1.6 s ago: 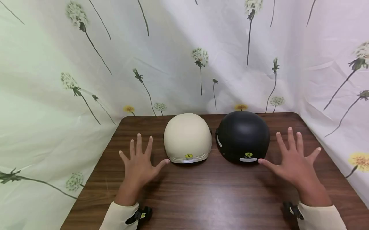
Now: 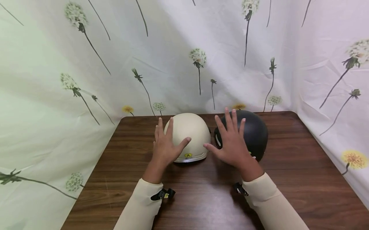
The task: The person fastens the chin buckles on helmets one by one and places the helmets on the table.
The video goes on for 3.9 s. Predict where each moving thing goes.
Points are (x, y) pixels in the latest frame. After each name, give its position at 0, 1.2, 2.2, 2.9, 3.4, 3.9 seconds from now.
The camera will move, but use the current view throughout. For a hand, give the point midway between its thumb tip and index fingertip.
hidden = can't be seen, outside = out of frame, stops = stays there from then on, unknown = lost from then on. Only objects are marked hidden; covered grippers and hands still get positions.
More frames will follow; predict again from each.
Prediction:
right hand: (203, 130) (191, 137) (192, 138) (190, 137) (189, 137) (187, 135)

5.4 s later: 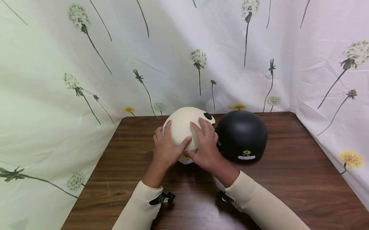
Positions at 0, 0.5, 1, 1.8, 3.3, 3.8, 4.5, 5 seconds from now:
left hand: (172, 128) (173, 127) (172, 127) (173, 129) (169, 129) (164, 126) (161, 125) (155, 128)
right hand: (180, 138) (179, 139) (178, 139) (178, 142) (182, 149) (187, 146) (191, 137) (193, 135)

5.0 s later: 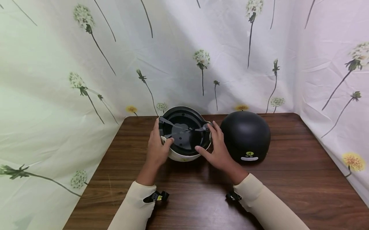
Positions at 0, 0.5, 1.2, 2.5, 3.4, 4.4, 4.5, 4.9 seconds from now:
cream helmet with chin strap: (184, 134) (186, 135) (187, 135) (190, 135) stops
left hand: (157, 128) (156, 130) (157, 132) (159, 129) (162, 130) (173, 119) (176, 118) (188, 116)
right hand: (196, 135) (197, 134) (198, 134) (201, 132) (201, 130) (204, 127) stops

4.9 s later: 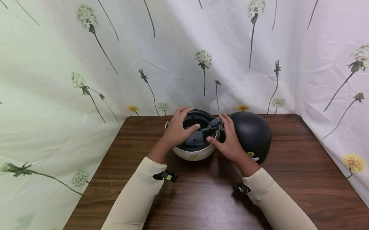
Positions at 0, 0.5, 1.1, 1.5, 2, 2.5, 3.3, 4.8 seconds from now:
left hand: (189, 116) (199, 118) (205, 121) (207, 122) (206, 125) (205, 123) (205, 116) (199, 113)
right hand: (207, 125) (206, 125) (207, 125) (206, 125) (206, 126) (207, 126) (209, 122) (210, 118)

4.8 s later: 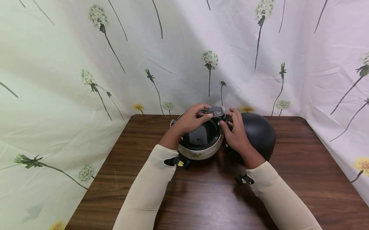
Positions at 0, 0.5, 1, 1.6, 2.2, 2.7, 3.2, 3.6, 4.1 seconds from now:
left hand: (205, 112) (198, 116) (197, 123) (203, 120) (207, 123) (206, 124) (204, 124) (203, 124) unknown
right hand: (215, 118) (214, 119) (213, 116) (211, 120) (209, 121) (208, 122) (210, 121) (214, 119) (214, 120)

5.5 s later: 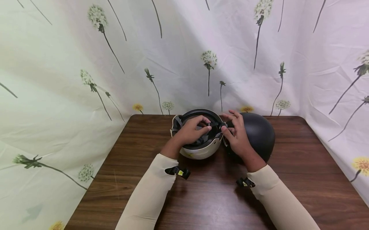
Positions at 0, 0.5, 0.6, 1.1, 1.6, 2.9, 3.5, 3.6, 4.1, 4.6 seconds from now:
right hand: (215, 120) (217, 124) (216, 124) (216, 122) (221, 119) (218, 117) (220, 115) (221, 114) (220, 115) (218, 116)

